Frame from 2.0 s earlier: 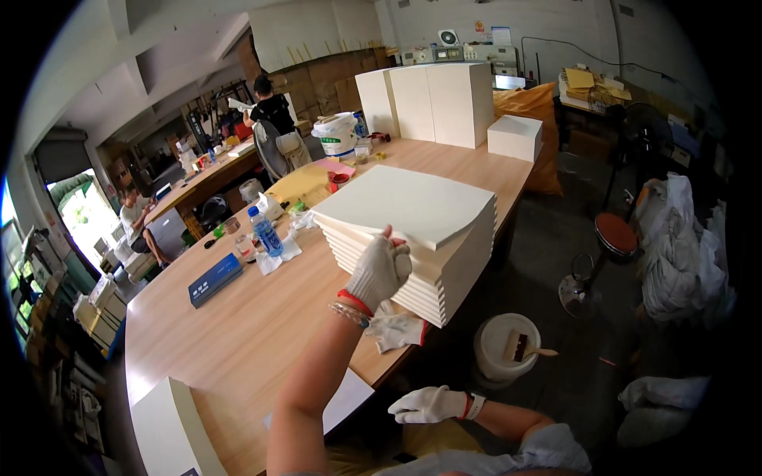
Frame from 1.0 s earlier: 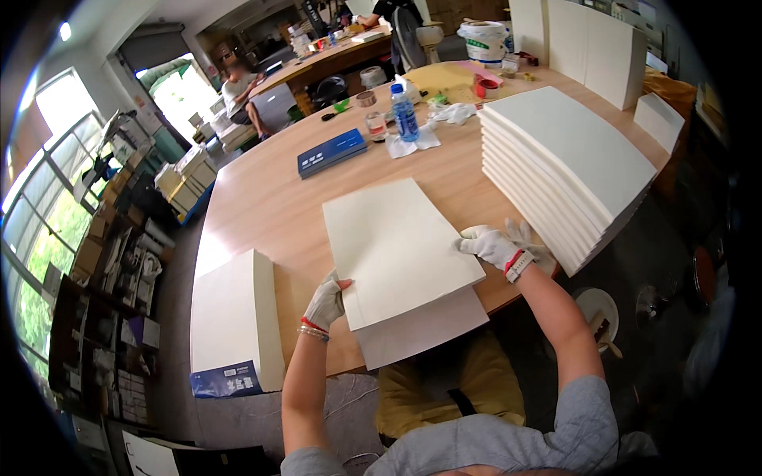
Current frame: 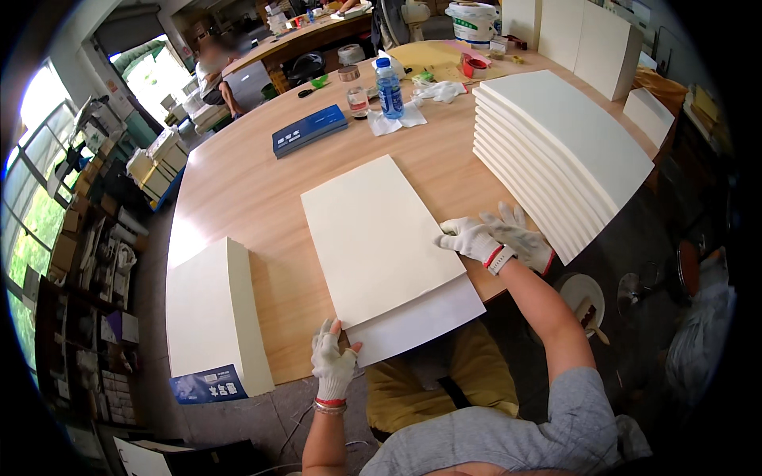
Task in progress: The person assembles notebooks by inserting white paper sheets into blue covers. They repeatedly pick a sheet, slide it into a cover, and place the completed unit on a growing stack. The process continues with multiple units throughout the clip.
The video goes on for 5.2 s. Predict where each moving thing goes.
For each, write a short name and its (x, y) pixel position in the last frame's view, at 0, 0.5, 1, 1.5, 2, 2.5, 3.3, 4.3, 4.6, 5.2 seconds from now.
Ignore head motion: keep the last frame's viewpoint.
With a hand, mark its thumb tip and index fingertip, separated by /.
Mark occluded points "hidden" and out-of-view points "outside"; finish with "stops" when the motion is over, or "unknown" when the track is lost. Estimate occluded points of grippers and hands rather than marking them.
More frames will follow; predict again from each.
white sketch pad with blue header strip: (381, 238) (381, 238) (385, 237) (376, 239) (370, 227) (377, 227) (370, 238) (205, 328) (196, 336) (200, 330)
loose white work glove with red cuff: (519, 234) (519, 234) (519, 234) (519, 234) (428, 298) (420, 304) (515, 239) stops
left hand: (357, 346)/(337, 321) (370, 348)/(345, 314) (361, 321)/(357, 306) (351, 301)/(350, 262) (363, 299)/(419, 271) (364, 299)/(420, 275) (368, 291)/(370, 314) (198, 390)/(186, 400) (242, 384)/(226, 394) (191, 412)/(193, 399)
right hand: (436, 240)/(446, 239) (436, 252)/(444, 250) (447, 268)/(445, 264) (432, 262)/(443, 245) (425, 293)/(418, 284) (426, 310)/(411, 296) (416, 206)/(416, 218) (225, 302)/(231, 283) (236, 325)/(228, 324) (240, 320)/(231, 319)

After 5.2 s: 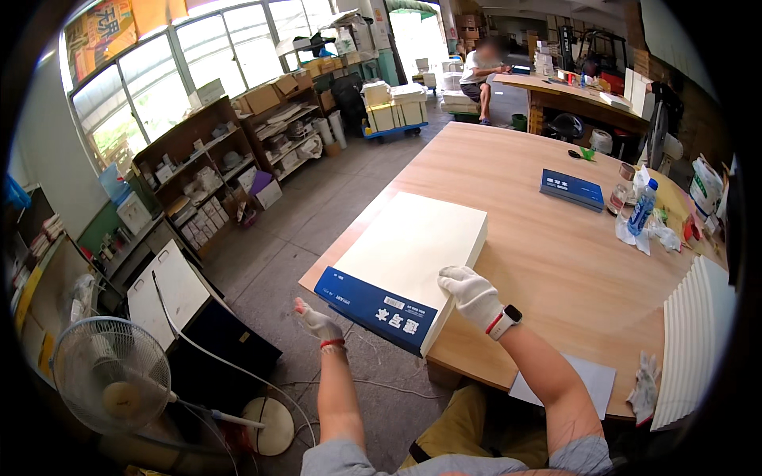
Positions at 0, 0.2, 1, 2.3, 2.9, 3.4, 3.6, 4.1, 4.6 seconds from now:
white sketch pad with blue header strip: (405, 264) (398, 266) (398, 266) (389, 274) (384, 276) (392, 274) (393, 270) stops
stack of sketch pads with blue spines: (436, 326) (436, 326) (436, 326) (380, 327) (374, 327) (379, 325) (381, 324) stops
left hand: (295, 306)/(302, 297) (305, 302)/(320, 289) (320, 299)/(332, 299) (424, 371)/(425, 350) (412, 370)/(420, 352) (381, 348)/(383, 330) (369, 336)/(367, 323) (358, 331)/(358, 318) (359, 336)/(357, 319)
right hand: (450, 287)/(442, 280) (472, 270)/(459, 258) (467, 342)/(462, 328) (444, 352)/(430, 346) (442, 336)/(427, 346) (450, 304)/(422, 312) (451, 301)/(426, 306) (451, 304)/(423, 302) (449, 312)/(406, 310)

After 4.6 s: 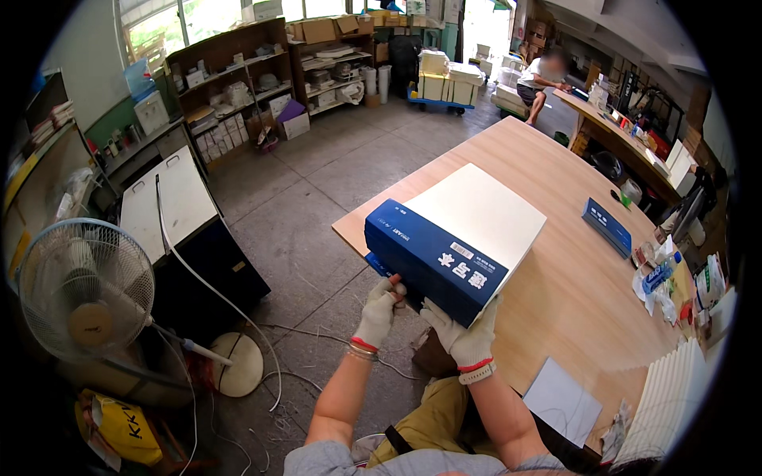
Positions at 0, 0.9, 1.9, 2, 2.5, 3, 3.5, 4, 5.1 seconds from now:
left hand: (394, 295)/(396, 276) (408, 285)/(378, 269) (451, 303)/(444, 280) (460, 326)/(457, 305) (415, 284)/(394, 273) (426, 320)/(403, 301) (357, 241)/(360, 233) (347, 235)/(369, 235) (423, 314)/(406, 284)
right hand: (505, 296)/(457, 280) (505, 297)/(460, 280) (502, 294)/(462, 280) (503, 294)/(464, 283) (501, 294)/(463, 286) (500, 297)/(464, 291) (500, 305)/(462, 312) (557, 238)/(555, 233) (540, 206)/(526, 215)

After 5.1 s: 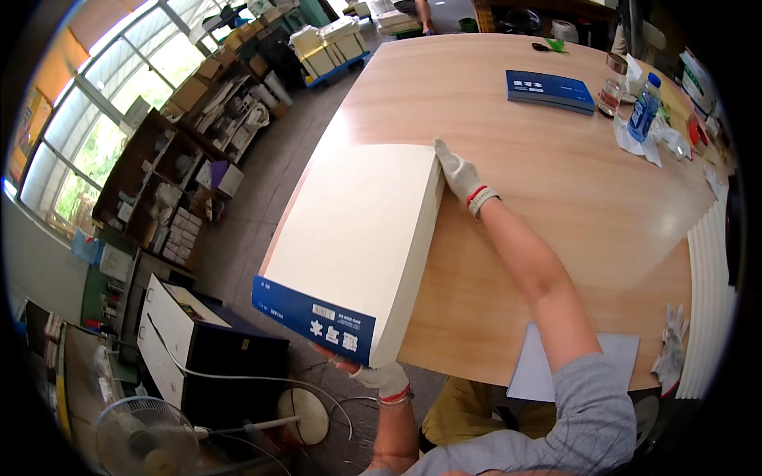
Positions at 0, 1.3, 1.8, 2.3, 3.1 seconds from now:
left hand: (333, 370)/(315, 340) (243, 309)/(258, 286) (379, 366)/(338, 338) (327, 358)/(290, 343) (281, 218)/(298, 224)
right hand: (437, 141)/(436, 153) (418, 257)/(425, 245) (446, 128)/(428, 141) (456, 129)/(448, 133) (423, 226)/(421, 220)

